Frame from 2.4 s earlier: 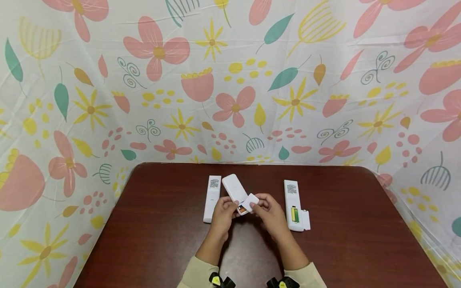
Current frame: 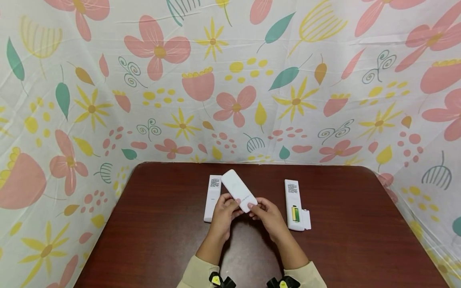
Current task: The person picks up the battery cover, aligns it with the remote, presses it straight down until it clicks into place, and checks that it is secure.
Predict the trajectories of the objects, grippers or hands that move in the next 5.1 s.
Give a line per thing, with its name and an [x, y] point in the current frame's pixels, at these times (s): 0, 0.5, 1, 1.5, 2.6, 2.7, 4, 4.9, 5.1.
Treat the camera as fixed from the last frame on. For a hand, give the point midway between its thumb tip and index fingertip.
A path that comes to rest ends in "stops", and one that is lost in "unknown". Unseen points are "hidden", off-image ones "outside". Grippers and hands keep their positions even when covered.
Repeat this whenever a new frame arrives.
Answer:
short white rounded remote: [238, 190] [241, 190] [243, 189] [244, 190] [245, 190] [245, 191] [247, 193] stops
right hand: [256, 204] [255, 204] [254, 205] [254, 205] [253, 206] [255, 203] [253, 203] [263, 195] [264, 195]

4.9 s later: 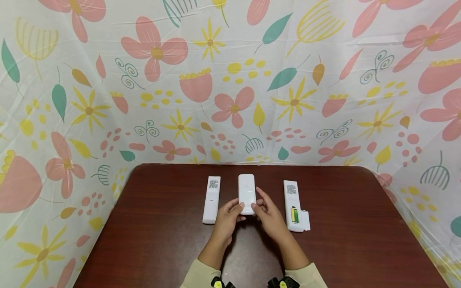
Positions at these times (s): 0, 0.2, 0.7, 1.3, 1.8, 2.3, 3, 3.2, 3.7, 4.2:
right hand: [261, 196] [262, 196] [262, 198] [258, 205] [258, 206] [257, 207] [259, 207] [260, 205] [263, 204] [263, 202]

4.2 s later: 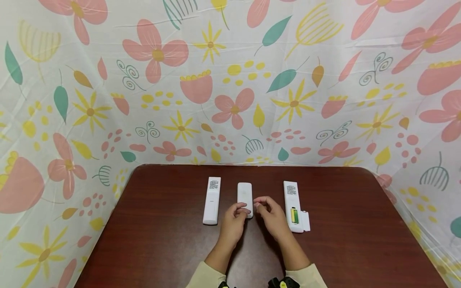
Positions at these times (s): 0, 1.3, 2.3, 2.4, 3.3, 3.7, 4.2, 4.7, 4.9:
left hand: [254, 209] [270, 212] [280, 218] [280, 219] [288, 221] [292, 222] stops
right hand: [263, 202] [284, 200] [306, 204] [309, 204] [314, 213] [314, 212] [313, 213] stops

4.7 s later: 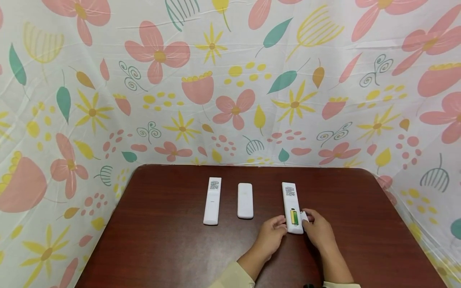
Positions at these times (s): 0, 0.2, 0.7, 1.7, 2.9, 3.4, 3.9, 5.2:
long white remote with QR code: [292, 208] [292, 208] [291, 209] [286, 209] [276, 200] [271, 196] [265, 193] [262, 190]
white rectangular battery cover with tabs: [304, 217] [303, 217] [301, 218] [296, 219] [286, 212] [281, 208] [277, 202] [264, 199]
left hand: [294, 222] [293, 222] [292, 220] [292, 221] [281, 215] [275, 212] [270, 209] [265, 206]
right hand: [312, 215] [311, 216] [309, 216] [303, 218] [293, 208] [287, 205] [285, 198] [273, 192]

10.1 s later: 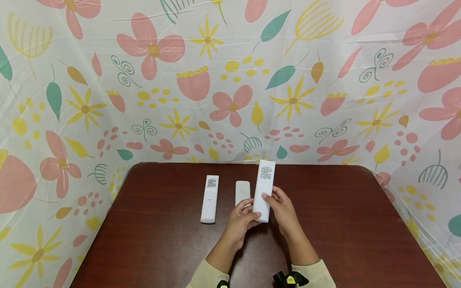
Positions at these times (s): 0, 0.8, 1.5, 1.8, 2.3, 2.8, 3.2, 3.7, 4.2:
long white remote with QR code: [264, 190] [267, 190] [270, 191] [272, 192] [273, 194] [273, 197] stops
white rectangular battery cover with tabs: [261, 205] [265, 205] [269, 205] [272, 206] [274, 207] [275, 210] stops
left hand: [266, 207] [268, 207] [271, 210] [272, 212] [275, 215] [276, 218] stops
right hand: [271, 191] [277, 188] [280, 188] [283, 190] [285, 190] [283, 194] [284, 196] [284, 197] [285, 200]

